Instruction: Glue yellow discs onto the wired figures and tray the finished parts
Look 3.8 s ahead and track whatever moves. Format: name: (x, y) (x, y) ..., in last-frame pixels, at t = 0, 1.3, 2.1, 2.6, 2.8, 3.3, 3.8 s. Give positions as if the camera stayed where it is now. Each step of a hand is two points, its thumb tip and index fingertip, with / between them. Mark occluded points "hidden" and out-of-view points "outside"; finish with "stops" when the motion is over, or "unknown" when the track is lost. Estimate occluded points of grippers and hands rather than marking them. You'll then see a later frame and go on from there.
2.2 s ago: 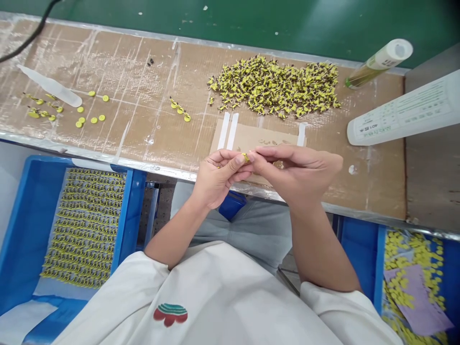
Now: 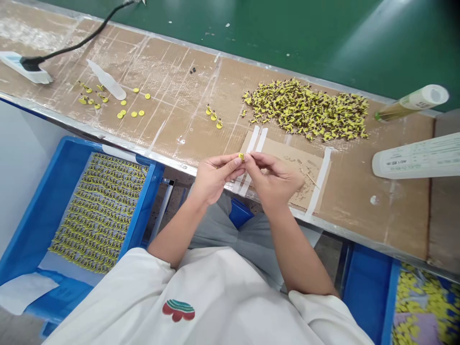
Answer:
wired figure on yellow disc: (241, 156) (225, 130) stops
yellow disc: hidden (191, 168) (208, 177) (276, 200) (279, 199) (271, 172) (257, 156)
left hand: (244, 159)/(243, 156) (187, 142)/(201, 143) (207, 148)/(227, 148) (274, 195)/(283, 195) (279, 196)/(283, 193) (270, 171)/(269, 164) (251, 153)/(256, 150)
right hand: (248, 158)/(251, 153) (224, 131)/(226, 125) (214, 180)/(217, 168) (276, 205)/(283, 185) (282, 201)/(285, 178) (319, 154)/(326, 150) (320, 138)/(323, 136)

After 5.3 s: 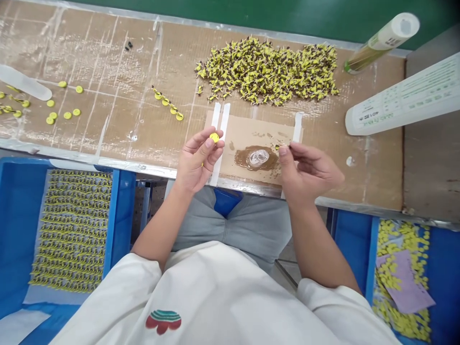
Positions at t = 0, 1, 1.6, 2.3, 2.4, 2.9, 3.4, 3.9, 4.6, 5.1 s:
yellow disc: (214, 138) (215, 137) (215, 137) (214, 137) (215, 139) (246, 156) (244, 157) stops
yellow and brown wired figure: (277, 148) (264, 155) (271, 152) (272, 154) (285, 154) (259, 151) (252, 155) (252, 155) (248, 158) (246, 158)
left hand: (211, 138)/(208, 127) (215, 138)/(214, 131) (214, 138)/(214, 131) (211, 136)/(211, 128) (208, 136)/(211, 128) (242, 154)/(248, 148) (241, 155)/(246, 150) (241, 154)/(246, 149) (241, 156)/(243, 152) (242, 157)/(241, 154)
right hand: (284, 150)/(291, 144) (269, 158)/(273, 153) (273, 159)/(278, 149) (277, 156)/(286, 148) (289, 153)/(301, 145) (266, 152)/(278, 144) (260, 155)/(269, 149) (259, 156)/(269, 149) (255, 163)/(261, 154) (253, 158)/(260, 149)

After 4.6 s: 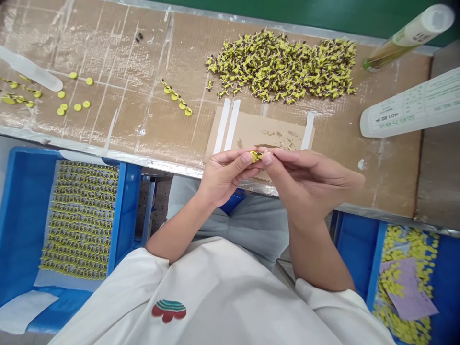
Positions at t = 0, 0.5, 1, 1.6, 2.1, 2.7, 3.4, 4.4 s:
yellow disc: (254, 156) (253, 156) (252, 155) (247, 152) (248, 150) (242, 150) (215, 142) (193, 120)
yellow and brown wired figure: (259, 156) (257, 156) (254, 153) (250, 151) (252, 150) (246, 150) (218, 139) (195, 115)
left hand: (253, 154)/(254, 150) (253, 155)/(252, 151) (250, 153)/(250, 155) (247, 152)/(243, 156) (251, 153)/(244, 150) (245, 153)/(238, 148) (211, 146)/(214, 138) (142, 141)/(146, 134)
right hand: (266, 162)/(274, 152) (264, 156)/(273, 147) (261, 156)/(268, 149) (256, 155)/(265, 147) (260, 148)/(272, 140) (252, 146)/(263, 139) (222, 138)/(233, 132) (192, 119)/(197, 112)

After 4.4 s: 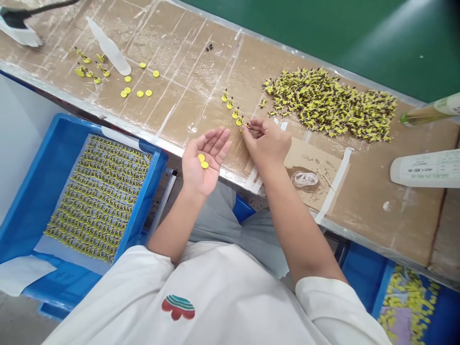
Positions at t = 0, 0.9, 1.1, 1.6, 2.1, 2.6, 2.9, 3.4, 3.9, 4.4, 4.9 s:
yellow disc: (205, 165) (233, 178) (239, 185) (295, 183) (308, 193) (285, 152) (279, 142) (281, 146) stops
yellow and brown wired figure: hidden hidden hidden hidden hidden hidden (350, 129) (375, 136) (352, 148) (348, 148) (344, 162)
yellow disc: (201, 157) (232, 169) (236, 173) (265, 185) (285, 197) hidden hidden hidden hidden hidden hidden
left hand: (205, 138)/(214, 133) (225, 143)/(251, 147) (231, 148)/(251, 157) (278, 162)/(294, 166) (315, 199)/(317, 189) (290, 157)/(283, 144) (283, 146)/(277, 135) (285, 150)/(280, 139) stops
right hand: (245, 127)/(249, 123) (233, 185)/(237, 165) (237, 188)/(237, 176) (298, 185)/(296, 176) (318, 196)/(318, 181) (368, 150)/(381, 145) (355, 131)/(362, 127) (386, 131)/(379, 135) (351, 151)/(359, 144) (347, 152)/(349, 151) (347, 164)/(350, 161)

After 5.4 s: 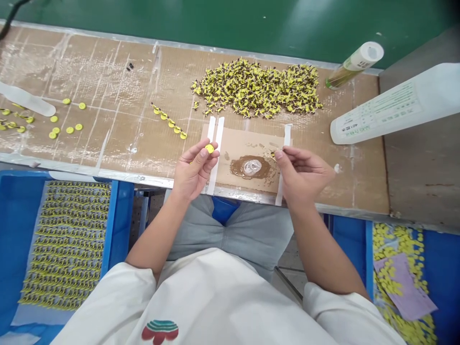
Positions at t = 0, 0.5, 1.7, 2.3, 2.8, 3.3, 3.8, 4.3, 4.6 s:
yellow disc: (210, 149) (210, 148) (209, 149) (210, 148) (209, 148) (226, 157) (242, 167) stops
yellow and brown wired figure: (273, 153) (259, 162) (257, 163) (264, 165) (259, 164) (270, 162) (249, 165) stops
left hand: (209, 148)/(207, 141) (208, 148)/(208, 142) (208, 149)/(208, 142) (207, 150)/(208, 141) (208, 150)/(208, 141) (223, 157)/(225, 149) (241, 168)/(245, 160) stops
right hand: (277, 151)/(284, 148) (264, 163)/(268, 161) (263, 164)/(264, 163) (266, 166)/(269, 161) (263, 166)/(266, 161) (280, 161)/(289, 156) (258, 166)/(265, 161) stops

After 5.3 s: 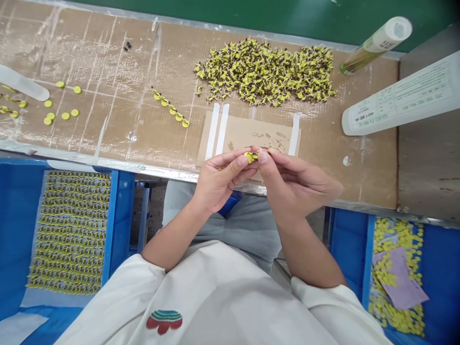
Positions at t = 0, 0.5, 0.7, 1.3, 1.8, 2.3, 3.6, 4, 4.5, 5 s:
yellow disc: (249, 157) (246, 159) (243, 159) (230, 154) (220, 154) (208, 153) (183, 126) (188, 132) stops
yellow and brown wired figure: (254, 156) (252, 159) (247, 159) (233, 154) (223, 151) (210, 153) (186, 123) (186, 127) stops
yellow disc: hidden (218, 170) hidden hidden hidden hidden (141, 170) (143, 171) (161, 172) (196, 180)
left hand: (248, 157)/(252, 150) (247, 158)/(249, 152) (244, 159)/(244, 153) (229, 155)/(232, 150) (220, 154)/(220, 150) (208, 156)/(207, 154) (131, 148)/(148, 139) (129, 149)/(150, 141) (134, 147)/(172, 144) (191, 188)/(195, 170)
right hand: (263, 158)/(271, 151) (257, 162)/(265, 153) (253, 161)/(261, 153) (240, 155)/(248, 149) (227, 152)/(237, 149) (214, 154)/(223, 150) (190, 130)/(192, 127) (184, 136)/(189, 125) (168, 177)/(169, 163) (197, 183)/(215, 177)

